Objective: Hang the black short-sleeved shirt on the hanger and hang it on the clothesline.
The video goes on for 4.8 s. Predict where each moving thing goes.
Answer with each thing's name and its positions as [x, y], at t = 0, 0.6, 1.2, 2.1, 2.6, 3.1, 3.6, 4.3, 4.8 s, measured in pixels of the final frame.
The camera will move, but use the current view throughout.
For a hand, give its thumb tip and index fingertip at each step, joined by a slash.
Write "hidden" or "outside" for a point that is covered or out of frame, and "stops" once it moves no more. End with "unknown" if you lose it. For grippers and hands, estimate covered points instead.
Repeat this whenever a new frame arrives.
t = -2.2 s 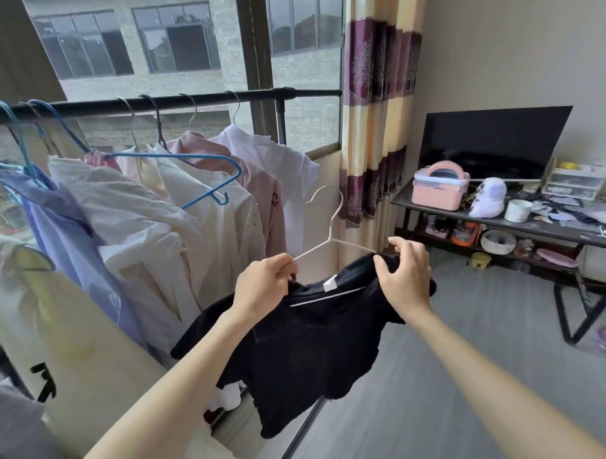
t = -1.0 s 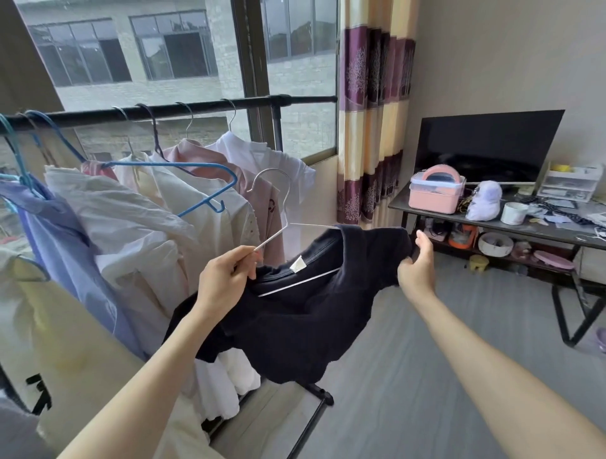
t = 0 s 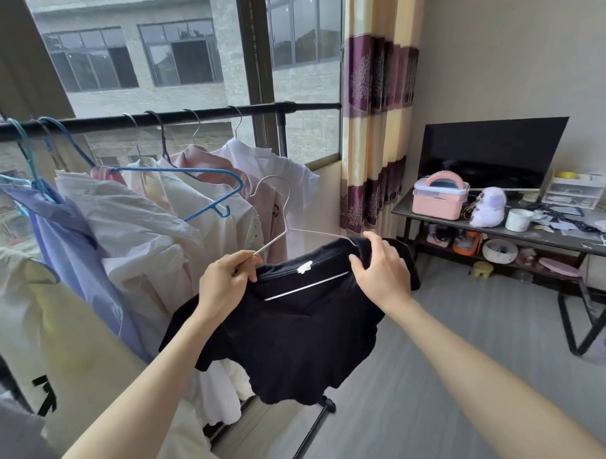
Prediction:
black short-sleeved shirt: [303, 331] [292, 357] [320, 352] [319, 346] [320, 362] [295, 342] [287, 328] [271, 347] [280, 337]
white wire hanger: [287, 233] [308, 245] [361, 242] [348, 254] [323, 255] [312, 259] [284, 236] [273, 234] [302, 229]
left hand: [251, 258]/[263, 264] [270, 264]/[278, 264] [229, 293]/[232, 305] [256, 276]/[268, 274] [270, 280]/[262, 287] [254, 279]/[249, 289] [232, 268]/[231, 275] [218, 257]/[219, 262] [212, 255]/[204, 245]
right hand: [356, 253]/[365, 235] [330, 250]/[331, 233] [364, 228]/[356, 238] [349, 237]/[344, 251] [330, 240]/[327, 233] [373, 257]/[375, 246] [393, 261]/[387, 232] [394, 272]/[391, 257] [297, 219]/[300, 241]

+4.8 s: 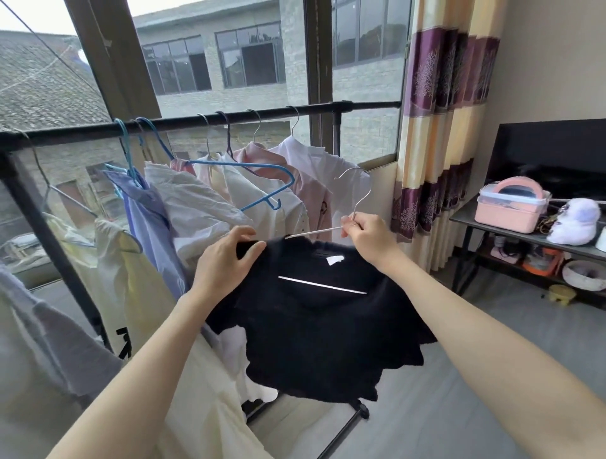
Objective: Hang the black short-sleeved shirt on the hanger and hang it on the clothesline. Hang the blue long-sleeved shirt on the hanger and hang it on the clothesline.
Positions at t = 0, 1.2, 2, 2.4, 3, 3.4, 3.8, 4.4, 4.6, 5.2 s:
black short-sleeved shirt: [317, 326] [176, 333] [100, 273] [102, 287] [90, 301] [116, 293] [175, 273] stops
white wire hanger: [347, 225] [171, 188] [82, 150] [85, 170] [80, 176] [80, 176] [80, 176] [80, 176] [80, 176] hidden
blue long-sleeved shirt: [153, 232] [153, 232] [153, 232] [153, 232] [178, 269] [216, 257] [251, 238] [356, 317] [371, 339] [380, 353]
teal plastic hanger: [131, 172] [131, 172] [131, 172] [131, 172] [162, 167] [184, 157] [192, 128] [311, 240] [327, 269] [372, 278]
left hand: [262, 242]/[255, 233] [63, 237]/[64, 244] [54, 201]/[41, 172] [57, 207]/[57, 185] [104, 210]/[109, 206] [114, 214]/[108, 208] [156, 188]/[147, 173] [275, 248]/[278, 258] [301, 274]/[303, 280] [369, 315]/[359, 270]
right hand: [343, 215]/[344, 237] [164, 205]/[144, 210] [65, 152]/[75, 160] [80, 174]/[73, 185] [191, 198]/[190, 178] [212, 176]/[218, 178] [230, 155]/[228, 154] [341, 251]/[342, 254] [334, 258]/[338, 272] [365, 250]/[365, 251]

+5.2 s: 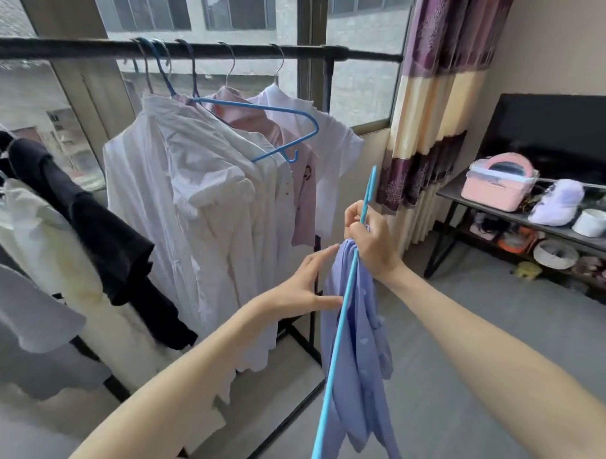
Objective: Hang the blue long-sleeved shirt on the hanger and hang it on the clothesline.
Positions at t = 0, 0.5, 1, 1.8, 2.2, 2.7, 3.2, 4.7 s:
blue long-sleeved shirt: [358, 345] [339, 311] [364, 300] [372, 308] [384, 326] [391, 336] [365, 331] [363, 333]
teal plastic hanger: [356, 260] [357, 245] [389, 207] [437, 220] [459, 236] [413, 229] [421, 232] [419, 235]
left hand: [349, 302]/[342, 249] [280, 242]/[289, 216] [272, 262]/[276, 249] [287, 270]/[278, 261] [259, 231]/[260, 226] [363, 252]/[349, 261] [361, 251]/[364, 239] [296, 252]/[293, 246]
right hand: [351, 228]/[350, 229] [367, 216]/[365, 215] [393, 180]/[400, 184] [445, 200]/[439, 208] [465, 217]/[458, 224] [413, 205]/[411, 223] [416, 211]/[416, 232] [419, 216]/[414, 235]

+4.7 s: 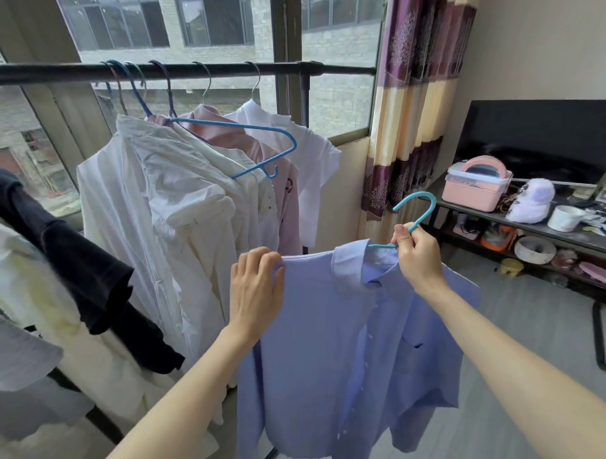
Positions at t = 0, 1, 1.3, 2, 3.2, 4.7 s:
blue long-sleeved shirt: [350, 345] [359, 343] [349, 345] [334, 327] [324, 334] [155, 297]
teal plastic hanger: [400, 242] [376, 248] [366, 239] [340, 217] [311, 209] [65, 102]
left hand: [280, 266]/[277, 260] [329, 261]/[324, 275] [318, 252]/[318, 256] [291, 236]/[290, 241] [273, 222]/[277, 223] [40, 213]/[32, 222]
right hand: [398, 223]/[395, 242] [372, 227]/[372, 242] [373, 243]/[390, 222] [390, 229]/[387, 219] [440, 281]/[437, 282] [65, 112]/[58, 125]

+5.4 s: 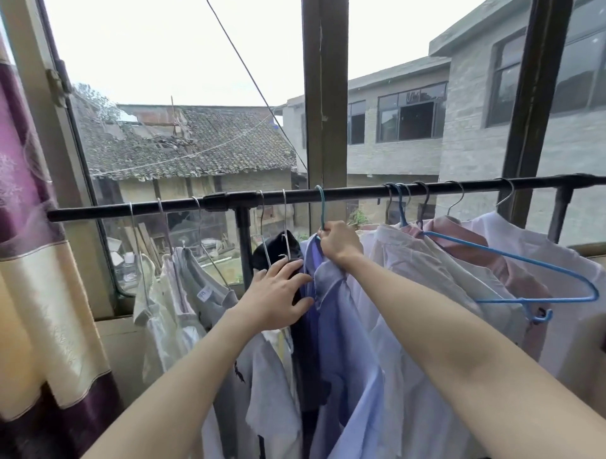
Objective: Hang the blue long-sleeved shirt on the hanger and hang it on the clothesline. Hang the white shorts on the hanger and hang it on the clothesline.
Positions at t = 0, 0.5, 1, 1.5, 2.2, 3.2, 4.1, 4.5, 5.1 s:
blue long-sleeved shirt: [346, 360] [354, 354] [365, 380] [360, 418] stops
teal plastic hanger: [322, 225] [316, 239] stops
white drawstring garment: [417, 350] [420, 346] [413, 339] [445, 413] outside outside outside outside outside
rose-gold metal hanger: hidden hidden [367, 212] [431, 268] [591, 383] [604, 422] outside outside outside
left hand: [312, 295]/[312, 272] [321, 270]/[320, 252] [359, 288]/[348, 288] [382, 301]/[374, 269] [600, 433]/[573, 449] [577, 441]/outside [505, 384]/[500, 357] outside/[503, 454] [516, 445]/outside
right hand: [322, 229]/[318, 237] [379, 223]/[383, 214] [378, 236]/[378, 224] [431, 305]/[421, 292] outside outside outside outside outside

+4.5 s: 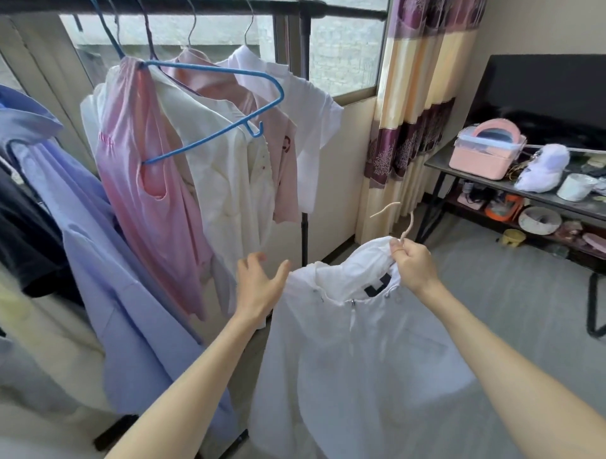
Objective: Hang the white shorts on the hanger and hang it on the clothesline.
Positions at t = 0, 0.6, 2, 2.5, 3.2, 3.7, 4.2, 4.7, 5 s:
white drawstring garment: [350, 355] [350, 322] [329, 305] [333, 299] [338, 329] [325, 320] [332, 310] [329, 321] [338, 331]
rose-gold metal hanger: [402, 237] [376, 235] [384, 210] [393, 208] [359, 233] [400, 207] [412, 213] [399, 215] [378, 205]
left hand: [287, 260]/[266, 255] [268, 244]/[272, 254] [255, 222]/[242, 236] [283, 260]/[290, 260] [235, 204]/[238, 209] [247, 212]/[247, 210] [261, 243]/[262, 245] [271, 239]/[276, 239] [291, 251]/[283, 258]
right hand: [391, 238]/[399, 260] [368, 233]/[374, 247] [369, 204]/[366, 226] [382, 203]/[374, 224] [350, 230]/[363, 252] [390, 203]/[382, 220] [403, 207]/[395, 225] [389, 210]/[380, 229] [369, 200]/[365, 221]

